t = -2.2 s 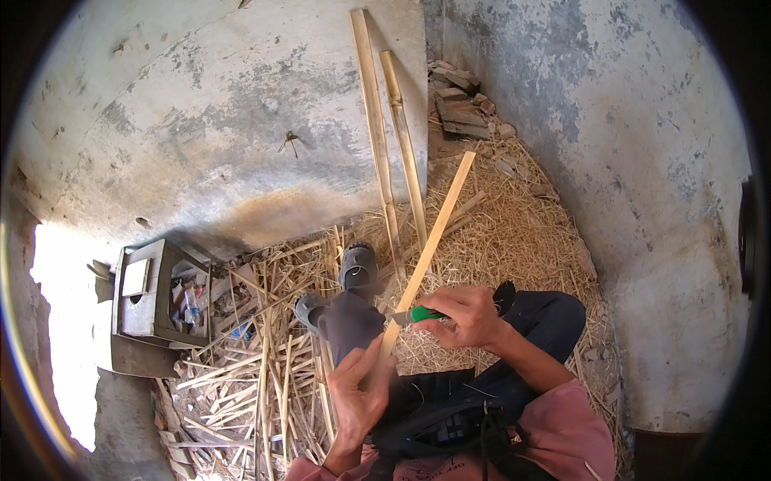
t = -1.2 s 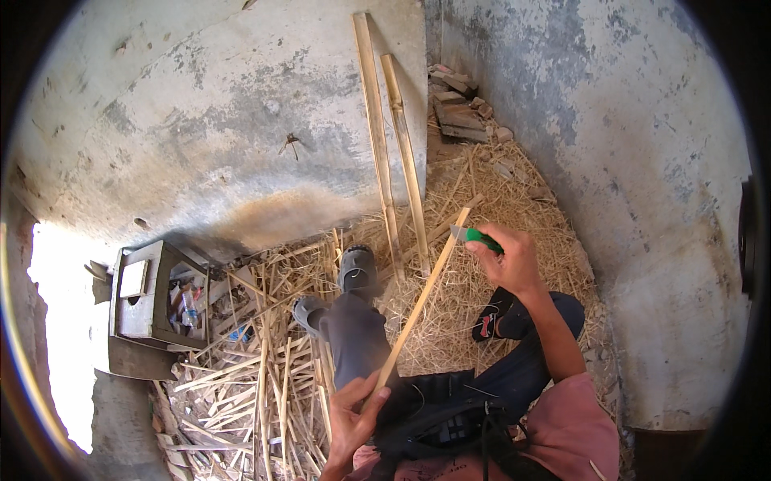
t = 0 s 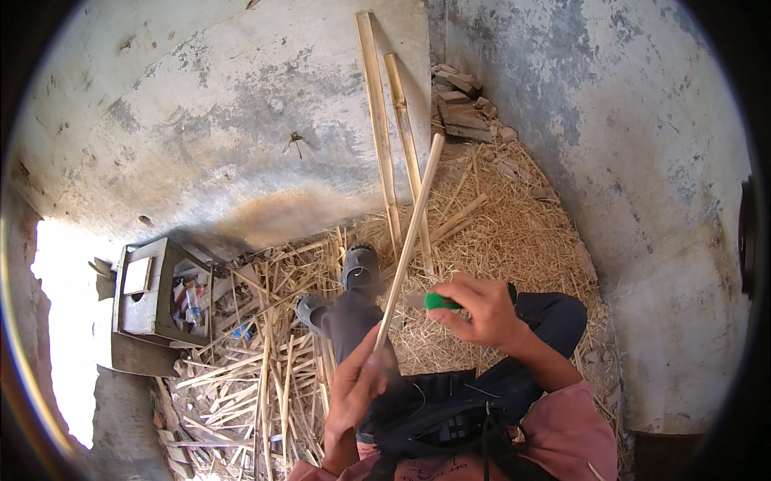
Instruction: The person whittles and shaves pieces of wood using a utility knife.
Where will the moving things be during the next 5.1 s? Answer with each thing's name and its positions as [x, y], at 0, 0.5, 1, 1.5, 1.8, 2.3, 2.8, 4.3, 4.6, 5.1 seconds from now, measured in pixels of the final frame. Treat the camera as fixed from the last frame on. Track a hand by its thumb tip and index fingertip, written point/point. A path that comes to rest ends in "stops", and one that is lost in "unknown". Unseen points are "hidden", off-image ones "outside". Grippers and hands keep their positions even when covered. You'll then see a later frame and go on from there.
green-handled utility knife: [440, 302] [422, 312] [427, 309] [468, 254] [512, 197] [468, 276] [432, 320] [428, 323] [432, 314] [534, 191]
thin pale bamboo strip: [407, 250] [427, 246] [430, 249] [432, 274] [435, 297] [427, 269] [441, 251] [430, 252] [427, 257] [436, 308]
left hand: [376, 357]/[375, 325] [389, 354]/[385, 321] [390, 360]/[391, 325] [390, 374]/[392, 343] [390, 388]/[393, 362] [386, 365]/[391, 339] [399, 358]/[397, 326] [391, 357]/[403, 341] [391, 362]/[402, 349] [389, 394]/[401, 387]
right hand: [429, 315]/[435, 294] [412, 328]/[419, 304] [416, 324]/[426, 301] [457, 265]/[465, 249] [512, 203]/[518, 198] [457, 284]/[467, 265] [423, 332]/[431, 312] [419, 335]/[427, 315] [423, 328]/[433, 307] [518, 198]/[520, 197]

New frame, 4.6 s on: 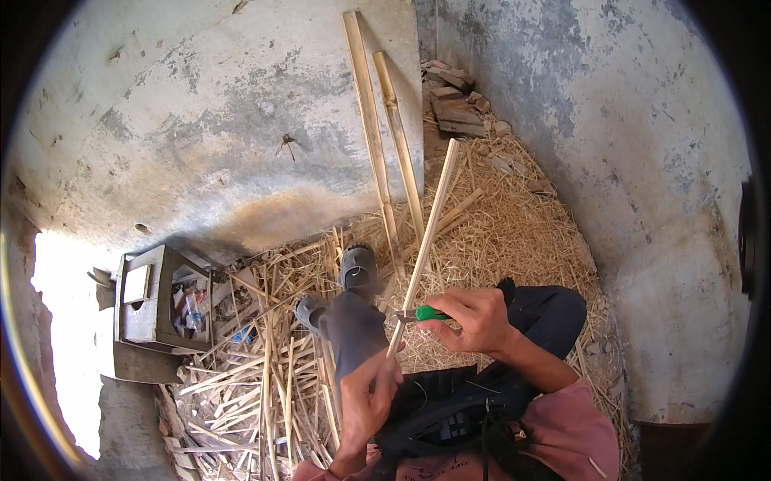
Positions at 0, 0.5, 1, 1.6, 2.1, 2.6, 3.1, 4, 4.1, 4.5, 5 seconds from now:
green-handled utility knife: [429, 313] [529, 185] [429, 318] [414, 334] [415, 333] [420, 324] [452, 293] [424, 317] [425, 314] [475, 247] [529, 199]
thin pale bamboo strip: [422, 255] [433, 306] [409, 253] [419, 250] [424, 246] [426, 245] [405, 245] [428, 247] [429, 247] [430, 275] [393, 306]
left hand: [389, 362]/[400, 348] [389, 394]/[401, 387] [376, 352]/[391, 356] [387, 357]/[394, 360] [387, 350]/[393, 345] [388, 353]/[393, 347] [371, 348]/[382, 347] [392, 352]/[396, 343] [392, 354]/[397, 345] [391, 372]/[396, 366] [372, 388]/[382, 385]
right hand: [420, 327]/[429, 306] [513, 192]/[515, 192] [421, 328]/[426, 310] [410, 344]/[413, 324] [408, 346]/[416, 325] [415, 333]/[425, 314] [442, 300]/[449, 283] [413, 330]/[423, 308] [416, 327]/[425, 305] [462, 252]/[472, 238] [520, 199]/[530, 195]

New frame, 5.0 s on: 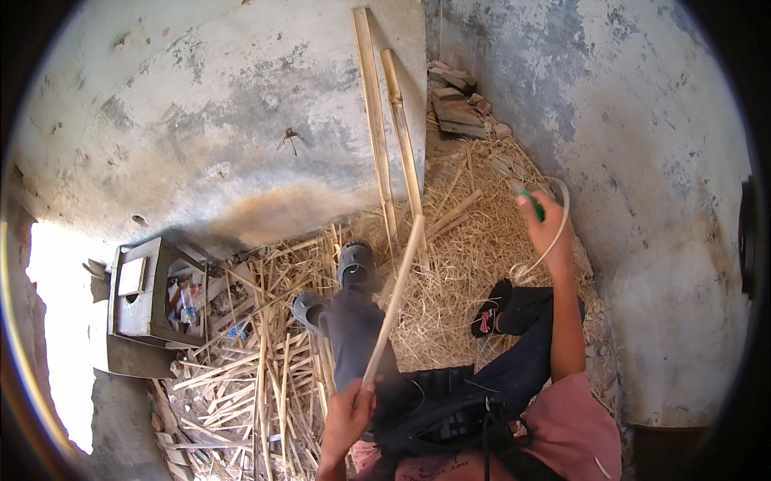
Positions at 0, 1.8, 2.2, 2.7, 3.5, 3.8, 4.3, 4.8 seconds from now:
green-handled utility knife: [530, 200] [535, 212] [531, 218] [523, 222] [464, 233] [461, 232] [477, 230] [495, 221]
thin pale bamboo strip: [394, 303] [386, 236] [375, 242] [370, 245] [421, 224] [438, 212] [462, 222] [477, 215]
left hand: [372, 386]/[381, 383] [405, 236]/[401, 233] [415, 239]/[399, 235] [394, 234]/[387, 236] [416, 229]/[409, 238] [426, 241]/[421, 248] [442, 277]/[433, 246] [418, 309]/[426, 310]
right hand: [522, 200]/[531, 196] [522, 216]/[525, 193] [521, 218]/[527, 200] [511, 221]/[517, 202] [456, 241]/[461, 224] [453, 241]/[458, 223] [453, 230]/[448, 232] [474, 215]/[463, 220]

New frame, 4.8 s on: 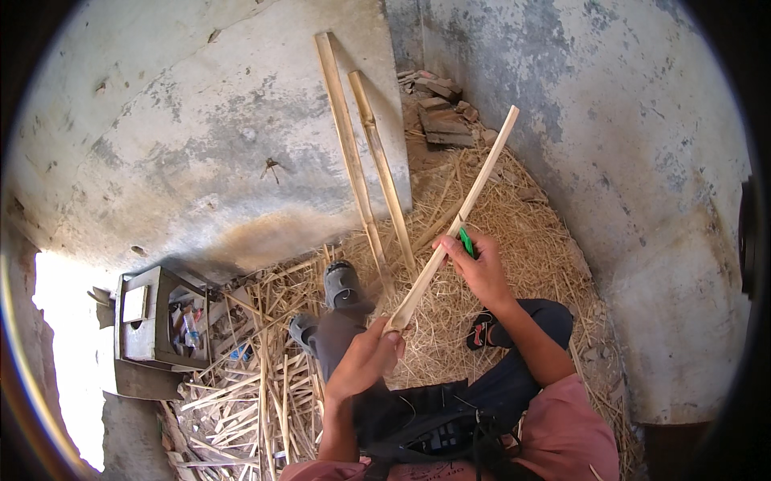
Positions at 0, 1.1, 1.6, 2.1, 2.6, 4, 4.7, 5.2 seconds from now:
green-handled utility knife: [467, 243] [403, 302] [434, 256] [483, 201] [421, 277] [395, 317] [444, 243] [449, 243]
thin pale bamboo strip: [448, 238] [411, 216] [418, 241] [424, 279] [399, 246] [407, 236] [406, 264] [410, 259]
left hand: [394, 334]/[402, 335] [377, 335]/[376, 322] [379, 351]/[383, 346] [368, 384]/[373, 381] [364, 363]/[369, 353] [369, 351]/[367, 333] [367, 372]/[364, 356] [379, 363]/[370, 354]
right hand: [444, 238]/[436, 243] [395, 314]/[404, 296] [426, 262]/[435, 249] [475, 203]/[482, 202] [414, 285]/[419, 271] [389, 331]/[396, 313] [433, 249]/[443, 242] [436, 249]/[443, 241]

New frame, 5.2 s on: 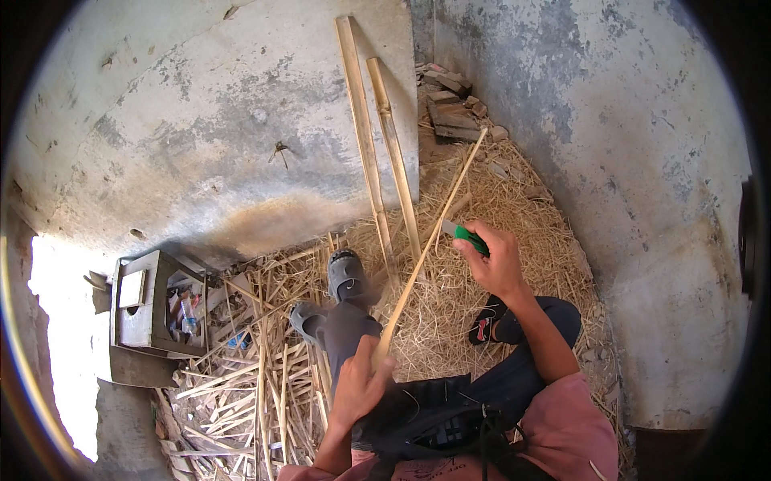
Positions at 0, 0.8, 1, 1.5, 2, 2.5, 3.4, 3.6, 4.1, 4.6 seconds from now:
green-handled utility knife: [467, 236] [488, 208] [487, 204] [508, 182] [488, 200] [456, 260] [411, 319] [409, 324] [404, 331] [403, 327]
thin pale bamboo strip: [426, 250] [425, 276] [423, 279] [432, 287] [402, 265] [422, 241] [404, 209] [402, 207] [392, 202] [386, 202]
left hand: [392, 355]/[382, 345] [381, 370]/[373, 372] [378, 373]/[370, 376] [378, 386]/[369, 388] [351, 365]/[374, 389] [380, 366]/[391, 350] [376, 348]/[391, 339] [374, 344]/[388, 345] [371, 341]/[382, 342] [371, 339]/[382, 347]
right hand: [455, 241]/[461, 233] [474, 211]/[479, 209] [475, 206]/[480, 206] [499, 179]/[505, 180] [483, 201]/[486, 199] [443, 271]/[448, 259] [405, 333]/[409, 311] [404, 337]/[408, 316] [402, 344]/[402, 322] [402, 340]/[403, 319]

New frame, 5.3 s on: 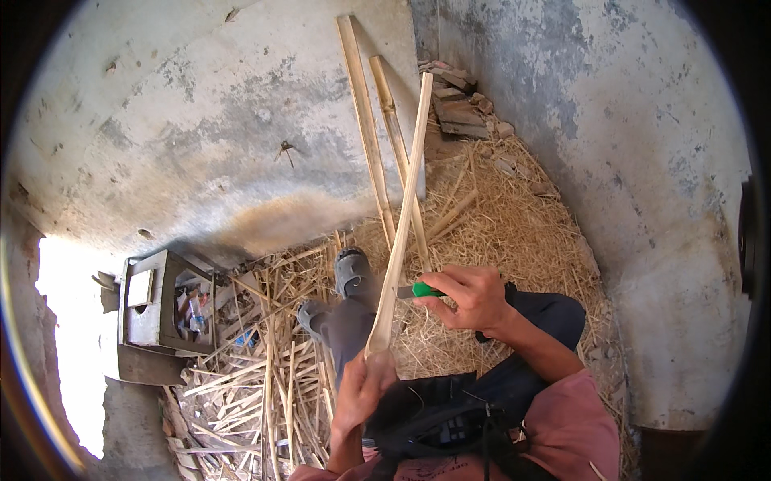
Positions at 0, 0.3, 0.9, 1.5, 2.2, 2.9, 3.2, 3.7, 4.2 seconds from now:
green-handled utility knife: [424, 290] [507, 202] [407, 322] [408, 319] [451, 256] [414, 309] [414, 307] [423, 286] [447, 258]
thin pale bamboo strip: [405, 220] [424, 257] [399, 207] [396, 214] [411, 248] [403, 221] [403, 225] [411, 235] [406, 258]
left hand: [381, 354]/[389, 364] [388, 379]/[396, 390] [377, 344]/[387, 352] [378, 347]/[387, 358] [383, 371]/[391, 379] [383, 351]/[390, 360] [382, 354]/[389, 364] [384, 365]/[390, 377] [383, 377]/[385, 372]
right hand: [417, 302]/[425, 281] [485, 212]/[489, 202] [403, 335]/[406, 314] [402, 331]/[409, 311] [442, 267]/[446, 251] [408, 323]/[412, 301] [408, 320]/[413, 299] [426, 287]/[433, 273] [435, 268]/[442, 251]

